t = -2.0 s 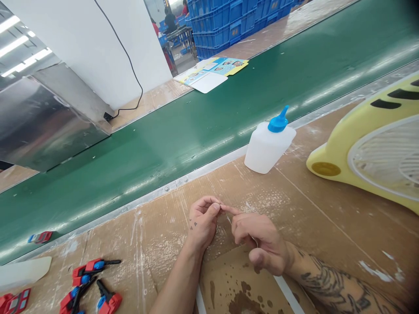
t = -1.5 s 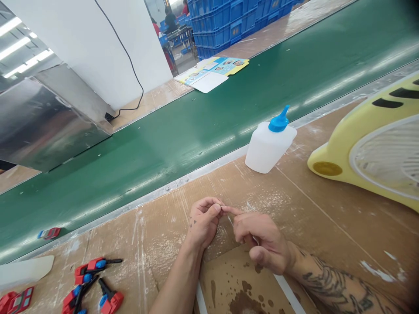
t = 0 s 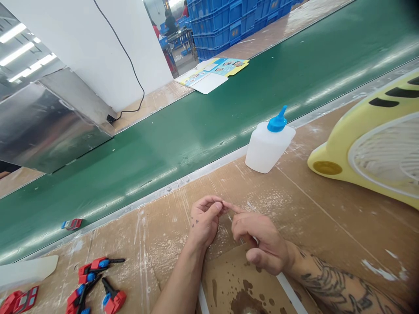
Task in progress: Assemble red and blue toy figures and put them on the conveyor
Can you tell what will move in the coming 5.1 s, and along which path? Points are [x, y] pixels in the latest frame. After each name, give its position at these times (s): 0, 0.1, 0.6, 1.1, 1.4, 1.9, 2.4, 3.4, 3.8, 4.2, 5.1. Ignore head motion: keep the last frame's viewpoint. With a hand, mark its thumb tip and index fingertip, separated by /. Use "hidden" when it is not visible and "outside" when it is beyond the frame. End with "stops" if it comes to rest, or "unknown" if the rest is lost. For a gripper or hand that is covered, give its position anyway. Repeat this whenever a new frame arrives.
right hand: [252, 260]/[239, 248] [253, 259]/[240, 248] [256, 252]/[242, 244] [259, 240]/[245, 238] [260, 244]/[244, 239] [259, 249]/[243, 242] [257, 246]/[241, 241] [267, 192]/[253, 213] [268, 195]/[254, 218] [266, 202]/[252, 223] [264, 199]/[251, 219]

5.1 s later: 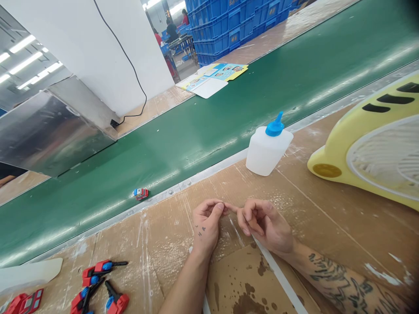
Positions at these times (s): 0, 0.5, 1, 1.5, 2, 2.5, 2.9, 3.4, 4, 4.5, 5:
small red, blue and white toy head: [141, 194] [141, 194] [141, 194] [141, 194] [141, 194] [149, 202] [178, 288] [260, 272] [294, 274] [321, 304] outside
red and blue toy body with black rod: [117, 302] [117, 302] [117, 302] [133, 284] [158, 248] [147, 254] [145, 255] outside outside outside outside
left hand: [222, 204]/[223, 204] [216, 202]/[218, 207] [192, 238]/[194, 234] [132, 302]/[125, 310] [145, 251]/[163, 231] [133, 255]/[143, 237] [148, 260]/[155, 233] outside outside outside [213, 283]/[195, 242]
right hand: [264, 202]/[251, 222] [254, 199]/[244, 217] [237, 211]/[241, 222] [236, 220]/[240, 223] [203, 218]/[211, 216] [159, 197]/[161, 189] [198, 238]/[202, 219] [249, 216]/[230, 202] [255, 215]/[237, 208] [261, 217]/[242, 209] [249, 254]/[229, 220]

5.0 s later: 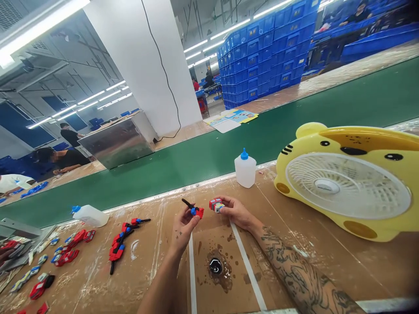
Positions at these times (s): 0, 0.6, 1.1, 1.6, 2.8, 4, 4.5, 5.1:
small red, blue and white toy head: [216, 205] [218, 200] [210, 185] hidden [154, 173] stops
red and blue toy body with black rod: [196, 211] [208, 198] [204, 183] [190, 174] [153, 173] stops
left hand: [200, 216]/[195, 204] [214, 206]/[210, 198] [210, 188]/[203, 182] [193, 180]/[185, 171] [209, 210]/[210, 213] [214, 224]/[219, 205] [216, 228]/[222, 208] [215, 227]/[222, 209]
right hand: [220, 210]/[216, 199] [215, 212]/[213, 196] [214, 206]/[217, 191] [216, 206]/[216, 201] [211, 212]/[212, 217] [218, 205]/[222, 209] stops

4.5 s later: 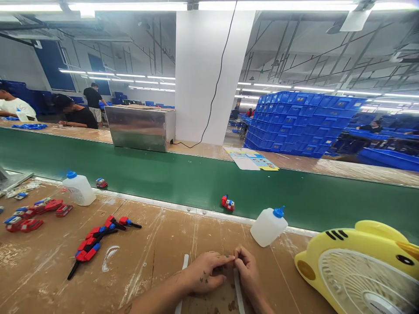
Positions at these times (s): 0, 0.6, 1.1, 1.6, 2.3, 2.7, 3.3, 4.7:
left hand: [222, 282]/[238, 260] [222, 281]/[238, 262] [221, 283]/[238, 261] [221, 278]/[236, 260] [220, 269]/[230, 260] [215, 251]/[220, 250] [217, 254]/[225, 253] [224, 282]/[234, 261]
right hand: [234, 257]/[238, 263] [232, 255]/[236, 262] [234, 257]/[238, 263] [233, 258]/[238, 264] [230, 263]/[235, 267] [226, 254]/[226, 259] [225, 255]/[225, 259] [232, 260]/[236, 266]

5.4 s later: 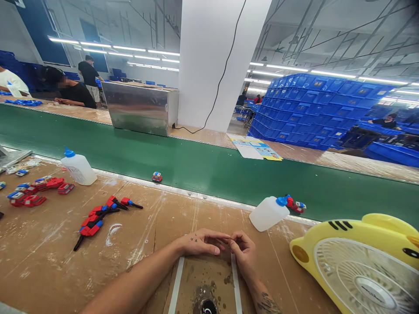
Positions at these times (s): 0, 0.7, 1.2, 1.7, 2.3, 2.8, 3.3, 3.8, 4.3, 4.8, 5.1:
red and blue toy body with black rod: [127, 201] [127, 201] [127, 201] [135, 206] [189, 231] [184, 217] [184, 217] [184, 225] [186, 227] [190, 222] [197, 281]
small red, blue and white toy head: [157, 177] [157, 177] [157, 177] [157, 177] [157, 177] [157, 177] [157, 177] [157, 177] [166, 185] hidden outside
left hand: [221, 255]/[232, 239] [218, 244]/[210, 245] [200, 221]/[198, 224] [136, 210]/[142, 207] [193, 238]/[196, 233] [185, 224]/[190, 219] [185, 224]/[190, 219] [189, 231]/[191, 225] [183, 233]/[186, 228] [192, 227]/[193, 219] [193, 287]/[203, 273]
right hand: [230, 238]/[231, 244] [234, 232]/[227, 238] [229, 233]/[236, 245] [229, 232]/[234, 246] [219, 241]/[213, 224] [200, 261]/[192, 269] [203, 266]/[201, 265] [204, 190]/[205, 198] [205, 192]/[208, 190] [240, 225]/[234, 216] [242, 227]/[234, 217]

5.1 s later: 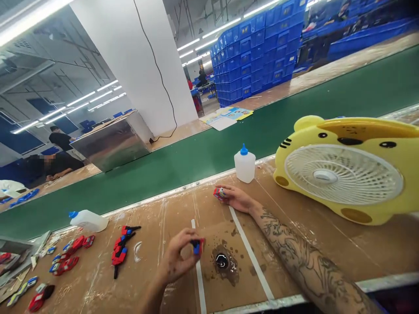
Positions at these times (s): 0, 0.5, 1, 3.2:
red and blue toy body with black rod: [197, 246] [222, 263] [216, 253] [190, 170]
small red, blue and white toy head: [220, 193] [230, 190] [232, 191] hidden
left hand: [198, 252]/[201, 239] [212, 269]/[229, 271] [208, 259]/[220, 250] [192, 177]/[188, 169]
right hand: [222, 190]/[217, 186] [224, 196]/[219, 187] [224, 195]/[220, 189] [213, 198]/[213, 191]

